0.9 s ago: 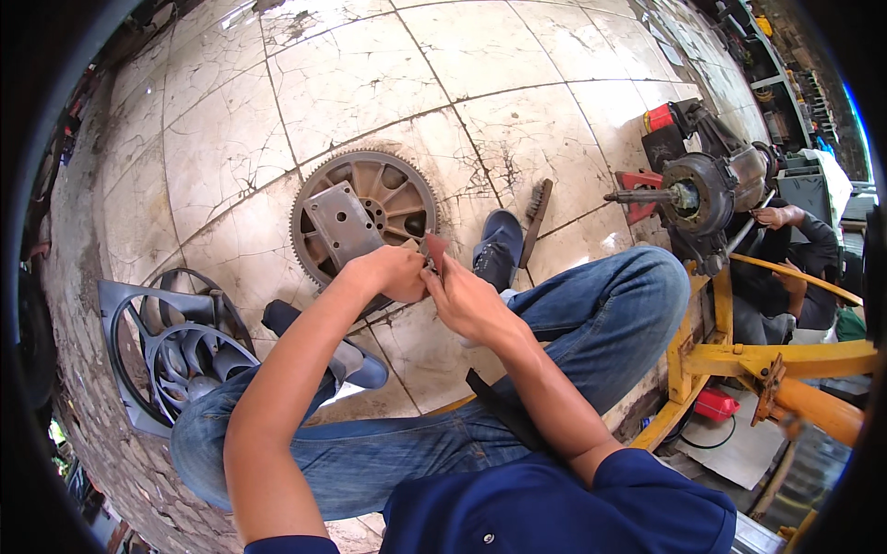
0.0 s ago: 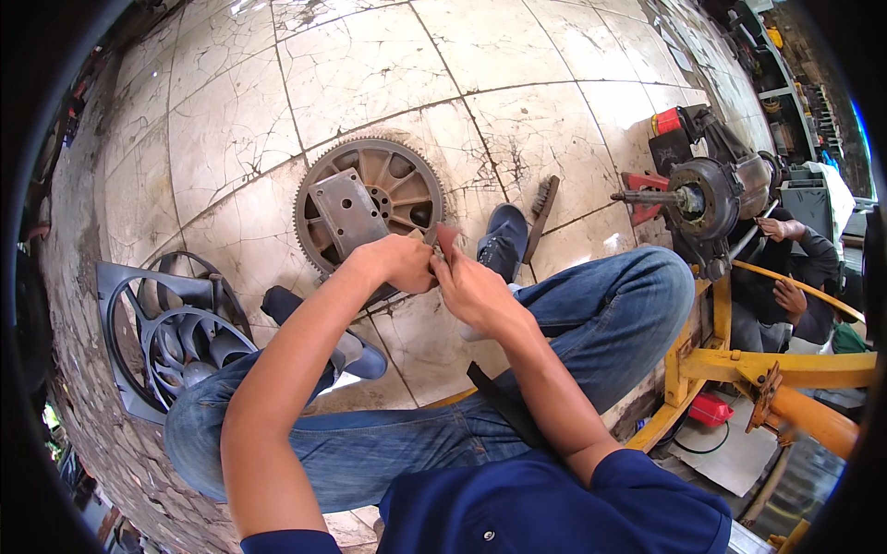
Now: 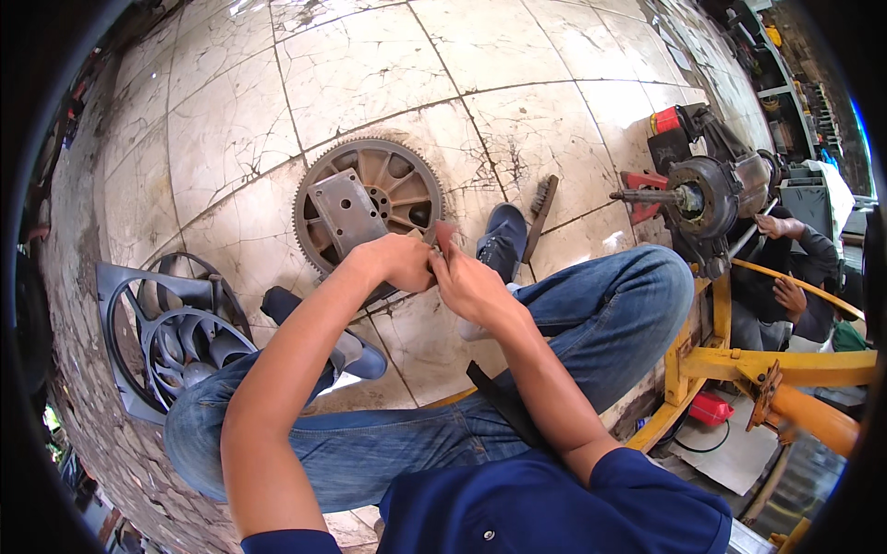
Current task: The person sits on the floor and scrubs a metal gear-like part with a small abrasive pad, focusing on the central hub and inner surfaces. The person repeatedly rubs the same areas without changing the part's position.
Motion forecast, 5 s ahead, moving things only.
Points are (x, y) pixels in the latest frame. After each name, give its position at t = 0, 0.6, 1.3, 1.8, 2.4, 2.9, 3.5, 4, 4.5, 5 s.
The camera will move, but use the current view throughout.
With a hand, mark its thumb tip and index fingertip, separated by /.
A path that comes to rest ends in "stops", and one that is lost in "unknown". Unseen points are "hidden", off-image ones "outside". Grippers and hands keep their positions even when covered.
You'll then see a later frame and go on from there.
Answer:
left hand: (427, 276)/(412, 276) (425, 273)/(412, 271) (427, 272)/(416, 269) (430, 274)/(417, 270) (429, 270)/(420, 262) (430, 268)/(411, 264) (428, 270)/(419, 258) (428, 264)/(414, 262) (427, 264)/(418, 257) (427, 271)/(416, 266)
right hand: (434, 259)/(445, 256) (434, 258)/(448, 254) (437, 256)/(447, 255) (432, 255)/(444, 252) (437, 250)/(442, 250) (441, 253)/(452, 261) (439, 259)/(448, 252) (436, 258)/(444, 243) (437, 259)/(443, 222) (434, 263)/(439, 223)

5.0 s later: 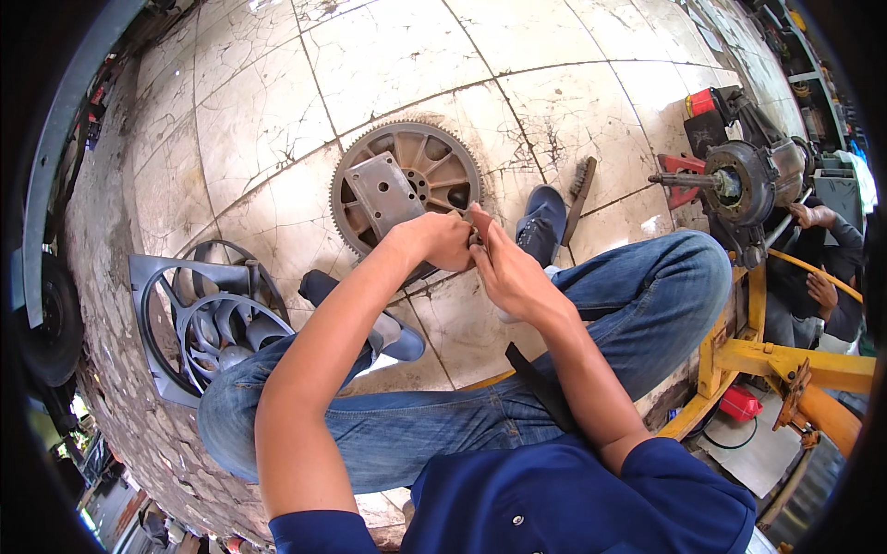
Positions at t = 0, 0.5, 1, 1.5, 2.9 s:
reddish-brown sandpaper piece: (480, 219) (477, 227) (483, 220) (485, 216) (506, 195)
small metal gear shaft: (473, 237) (467, 239) (472, 233) (468, 237) (464, 212)
left hand: (467, 257)/(456, 251) (468, 258)/(460, 252) (462, 256)/(462, 243) (471, 259)/(456, 252) (472, 228)/(459, 221)
right hand: (475, 249)/(480, 209) (474, 248)/(478, 229) (474, 241)/(484, 230) (474, 235)/(479, 231) (514, 194)/(502, 213)

